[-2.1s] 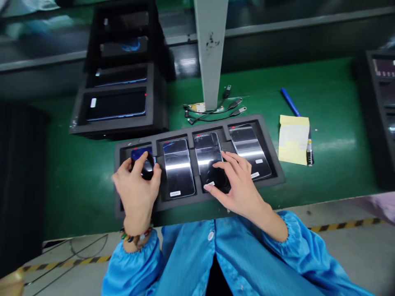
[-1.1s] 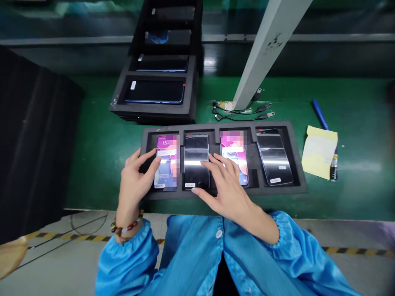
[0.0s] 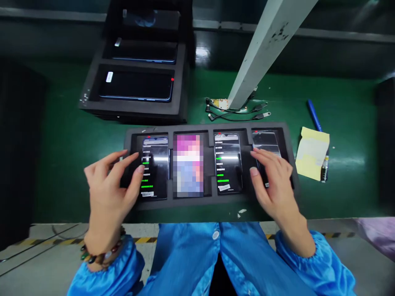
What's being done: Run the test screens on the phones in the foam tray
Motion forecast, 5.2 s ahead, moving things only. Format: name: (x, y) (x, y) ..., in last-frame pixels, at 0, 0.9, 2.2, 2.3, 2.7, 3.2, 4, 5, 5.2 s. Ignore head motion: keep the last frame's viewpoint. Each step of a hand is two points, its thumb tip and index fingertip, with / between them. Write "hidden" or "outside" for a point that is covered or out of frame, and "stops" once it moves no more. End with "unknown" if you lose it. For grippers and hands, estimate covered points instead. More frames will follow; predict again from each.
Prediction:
blue smartphone: (154, 167) (156, 162) (148, 181) stops
blue smartphone: (189, 165) (189, 165) (191, 152) (192, 151) (191, 173) (188, 183) stops
blue smartphone: (229, 163) (226, 159) (233, 175) stops
left hand: (143, 168)/(140, 154) (167, 168)/(161, 146) (201, 169)/(207, 146) (200, 169)/(204, 145) (200, 180)/(197, 158) (135, 192)/(139, 180) (177, 199)/(186, 192) (130, 193)/(137, 182) (135, 193)/(142, 186)
right hand: (252, 170)/(249, 152) (216, 165)/(217, 143) (256, 159)/(258, 143) (270, 166)/(272, 151) (247, 186)/(236, 179) (248, 187)/(237, 177) (244, 181)/(233, 170) (244, 191)/(234, 185) (237, 194)/(226, 184)

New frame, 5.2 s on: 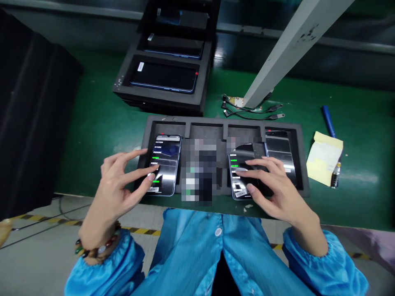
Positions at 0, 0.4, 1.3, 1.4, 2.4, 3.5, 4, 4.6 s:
short black OTG cable: hidden hidden hidden hidden hidden (299, 221) (250, 205) (254, 212)
left hand: (151, 174)/(157, 169) (147, 177)/(156, 171) (146, 178)/(155, 170) (148, 171)/(152, 158) (146, 162)/(153, 144) (240, 148)/(236, 147) (253, 136)/(242, 143) (239, 96)/(233, 104)
right hand: (247, 185)/(238, 175) (212, 201)/(200, 191) (213, 195)/(201, 185) (213, 194)/(201, 184) (268, 151)/(257, 143) (292, 231)/(278, 222) (253, 210)/(247, 205) (279, 203)/(277, 201)

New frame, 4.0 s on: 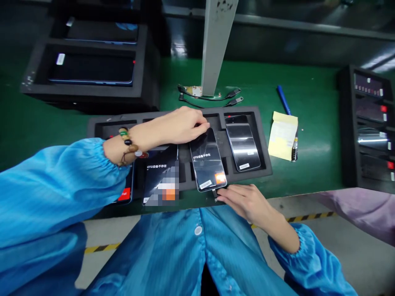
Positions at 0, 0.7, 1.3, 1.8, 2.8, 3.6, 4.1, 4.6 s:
blue smartphone: (124, 183) (124, 183) (124, 183) (124, 183) (124, 183) (118, 175) stops
short black OTG cable: hidden (211, 98) (260, 174) (164, 218) (163, 214) stops
short black OTG cable: hidden hidden (209, 105) (209, 105) (209, 105) (172, 167) (132, 234) (138, 205)
left hand: (209, 125)/(204, 134) (190, 85)/(190, 96) (277, 190)/(265, 186) (171, 132)/(170, 130) unknown
right hand: (219, 200)/(216, 196) (238, 188)/(236, 186) (276, 203)/(272, 176) (164, 227)/(170, 220) (158, 201)/(174, 194) unknown

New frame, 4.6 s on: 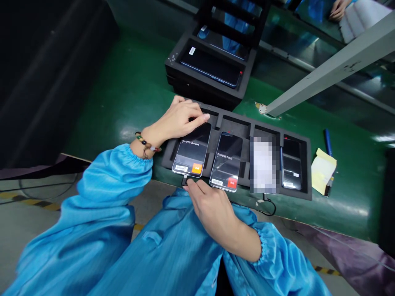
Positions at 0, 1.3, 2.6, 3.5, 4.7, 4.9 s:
left hand: (208, 116)/(204, 125) (203, 111)/(203, 120) (181, 144)/(191, 136) (183, 155)/(193, 147) (184, 165)/(188, 160) (185, 169)/(191, 168)
right hand: (185, 189)/(187, 184) (281, 198)/(278, 189) (283, 182)/(275, 169) (249, 182)/(237, 172) (258, 174)/(247, 160) (263, 172)/(252, 158)

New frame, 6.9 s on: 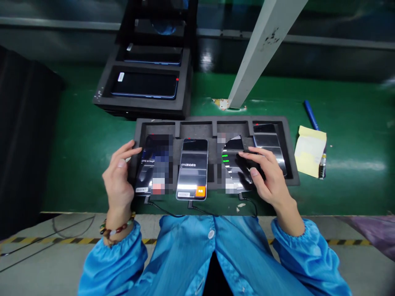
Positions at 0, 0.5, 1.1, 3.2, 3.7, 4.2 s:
short black OTG cable: (196, 208) (196, 208) (196, 208) (199, 198) (198, 203) (197, 208)
short black OTG cable: (163, 210) (163, 210) (163, 210) hidden hidden (173, 213)
right hand: (251, 170)/(242, 155) (252, 173)/(241, 166) (245, 170)/(233, 159) (192, 210)/(206, 200) unknown

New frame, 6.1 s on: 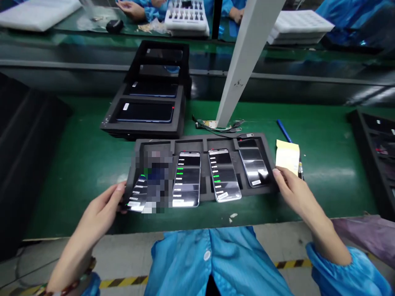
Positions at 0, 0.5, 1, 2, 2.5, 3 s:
black foam tray: (204, 171) (205, 169) (212, 176) (214, 172) stops
blue smartphone: (148, 184) (126, 185) (169, 169) stops
blue smartphone: (186, 179) (187, 163) (199, 170) stops
blue smartphone: (224, 174) (227, 162) (229, 169) stops
smartphone with dark screen: (254, 162) (268, 159) (260, 166) stops
right hand: (274, 169)/(272, 168) (289, 161)/(286, 169) (289, 177)/(282, 179) (244, 189)/(234, 181) (231, 191)/(221, 184) (246, 178)/(238, 168)

